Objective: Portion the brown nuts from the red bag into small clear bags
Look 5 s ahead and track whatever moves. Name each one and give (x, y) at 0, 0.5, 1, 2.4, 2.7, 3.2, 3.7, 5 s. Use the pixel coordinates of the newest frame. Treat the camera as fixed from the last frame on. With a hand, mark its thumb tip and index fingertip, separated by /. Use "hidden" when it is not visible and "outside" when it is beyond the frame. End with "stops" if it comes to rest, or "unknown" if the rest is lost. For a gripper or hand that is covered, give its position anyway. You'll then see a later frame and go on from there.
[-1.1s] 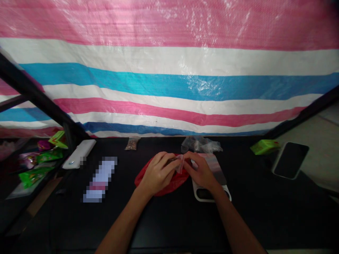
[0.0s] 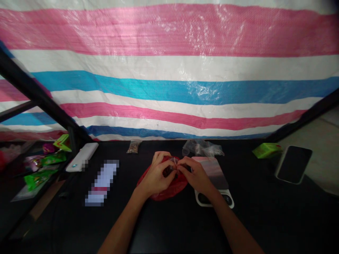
small clear zip bag: (174, 163) (174, 163) (171, 156) (169, 166) (170, 167) (170, 167) (164, 169) (167, 168)
left hand: (175, 170)/(176, 170) (173, 171)/(172, 175) (165, 166)/(167, 171) (173, 178)/(170, 166) (174, 177)/(171, 166) (174, 178)/(171, 165) (173, 177)/(174, 163) (174, 173)/(175, 167)
right hand: (178, 166)/(177, 170) (178, 170)/(177, 173) (179, 166)/(176, 157) (175, 171)/(175, 159) (175, 170)/(174, 159) (176, 169)/(174, 161) (177, 169)/(174, 164) (179, 168)/(177, 164)

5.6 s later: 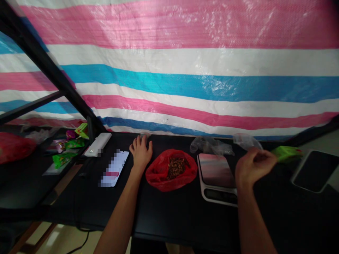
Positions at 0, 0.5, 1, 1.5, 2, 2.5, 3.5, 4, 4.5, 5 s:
red plastic bag of brown nuts: (171, 170) (171, 170) (171, 170) (171, 170) (171, 170) (173, 168) (175, 170) (178, 165) stops
small clear zip bag: (246, 142) (240, 148) stops
small clear zip bag: hidden hidden (226, 152) (184, 155) (185, 159) (184, 161) (182, 167) (189, 158) stops
small clear zip bag: (145, 136) (152, 139) (153, 140) (153, 141) (161, 143) stops
left hand: (150, 142)/(146, 136) (150, 143)/(150, 140) (150, 144)/(151, 140) (152, 145)/(152, 142) (157, 144)/(158, 141) (169, 149)/(168, 148) (170, 160)/(175, 153) (166, 149)/(165, 142) (183, 162)/(184, 162) (182, 161)/(182, 157)
right hand: (255, 149)/(258, 151) (244, 156)/(251, 153) (230, 151)/(231, 153) (193, 162)/(188, 161) (193, 161)/(188, 160) (192, 161)/(189, 157) (189, 158)/(185, 153) (197, 154)/(192, 150) (192, 158)/(189, 156) (194, 158)/(193, 154)

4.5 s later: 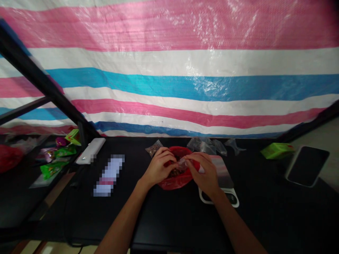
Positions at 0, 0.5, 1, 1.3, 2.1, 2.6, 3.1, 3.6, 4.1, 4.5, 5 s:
small clear zip bag: (183, 164) (182, 162) (198, 149) (235, 148) (229, 156) stops
small clear zip bag: (155, 148) (155, 148) (155, 148) (157, 148) (179, 157) (178, 153) (178, 157) (179, 162) (180, 158) (179, 152) (177, 156)
left hand: (179, 165)/(180, 164) (179, 164)/(178, 160) (162, 148)/(167, 147) (157, 152)/(154, 146) (170, 160)/(178, 151) (178, 163)/(178, 161) (178, 161)/(180, 165) (175, 165)/(176, 170) (176, 170)/(179, 173) (180, 165)/(175, 159) (179, 164)/(175, 154)
right hand: (188, 161)/(185, 158) (190, 160)/(188, 157) (207, 151)/(209, 146) (242, 149)/(249, 146) (186, 161)/(184, 161) (182, 162)/(181, 163) (179, 165)/(181, 167) (186, 164)/(188, 168) (186, 160)/(181, 150) (185, 164)/(178, 155) (188, 163)/(185, 151)

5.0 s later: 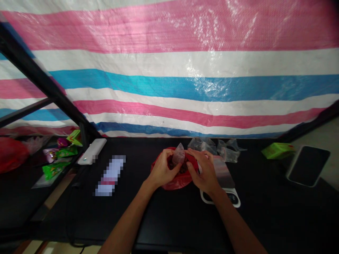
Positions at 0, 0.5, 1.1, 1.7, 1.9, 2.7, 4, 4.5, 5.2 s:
red plastic bag of brown nuts: (175, 171) (175, 171) (175, 171) (175, 169) (176, 168) (173, 168) (174, 177) (172, 180) (168, 175)
small clear zip bag: (179, 155) (183, 160) (201, 146) (211, 148) stops
left hand: (180, 164)/(176, 153) (183, 169)/(180, 165) (177, 163)/(175, 162) (164, 165)/(173, 157) (160, 161)/(170, 157) (155, 172)/(157, 165) (157, 179)/(163, 163) (150, 187)/(160, 162) (152, 182)/(161, 162)
right hand: (189, 162)/(187, 151) (186, 165)/(187, 151) (210, 149)/(212, 148) (190, 158)/(188, 154) (190, 157)/(189, 154) (187, 167)/(177, 159) (191, 178)/(179, 162) (194, 182)/(181, 159) (187, 182)/(178, 162)

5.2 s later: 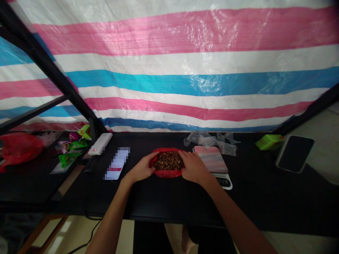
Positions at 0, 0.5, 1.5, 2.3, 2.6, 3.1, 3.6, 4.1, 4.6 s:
red plastic bag of brown nuts: (168, 162) (172, 160) (166, 154) (166, 154) (166, 154) (168, 153) stops
small clear zip bag: (208, 141) (205, 141) (156, 141) (157, 149) (158, 149) (156, 144) (160, 145) (157, 141) (168, 148)
small clear plastic scoop: (186, 141) (186, 141) (188, 140) (176, 158) (173, 157) (174, 154) (176, 151) (177, 148) (175, 146)
left hand: (154, 169)/(162, 153) (159, 154)/(163, 147) (164, 144)/(154, 133) (161, 152)/(164, 144) (163, 149)/(165, 146) (161, 143)/(161, 141) (165, 145)/(166, 144) (162, 143)/(157, 137) (169, 154)/(169, 135)
right hand: (185, 169)/(178, 153) (204, 143)/(205, 137) (189, 141)/(187, 136) (177, 161)/(170, 156) (176, 159)/(167, 151) (185, 156)/(176, 149) (175, 157)/(169, 152) (173, 152)/(172, 146) (174, 149)/(169, 142)

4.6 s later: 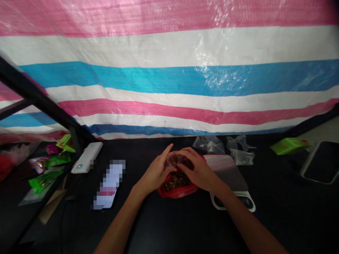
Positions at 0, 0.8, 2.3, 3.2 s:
small clear zip bag: (172, 161) (175, 160) (157, 157) (153, 155)
left hand: (174, 169)/(172, 145) (174, 165)/(175, 153) (166, 158)/(164, 157) (163, 156)/(158, 152)

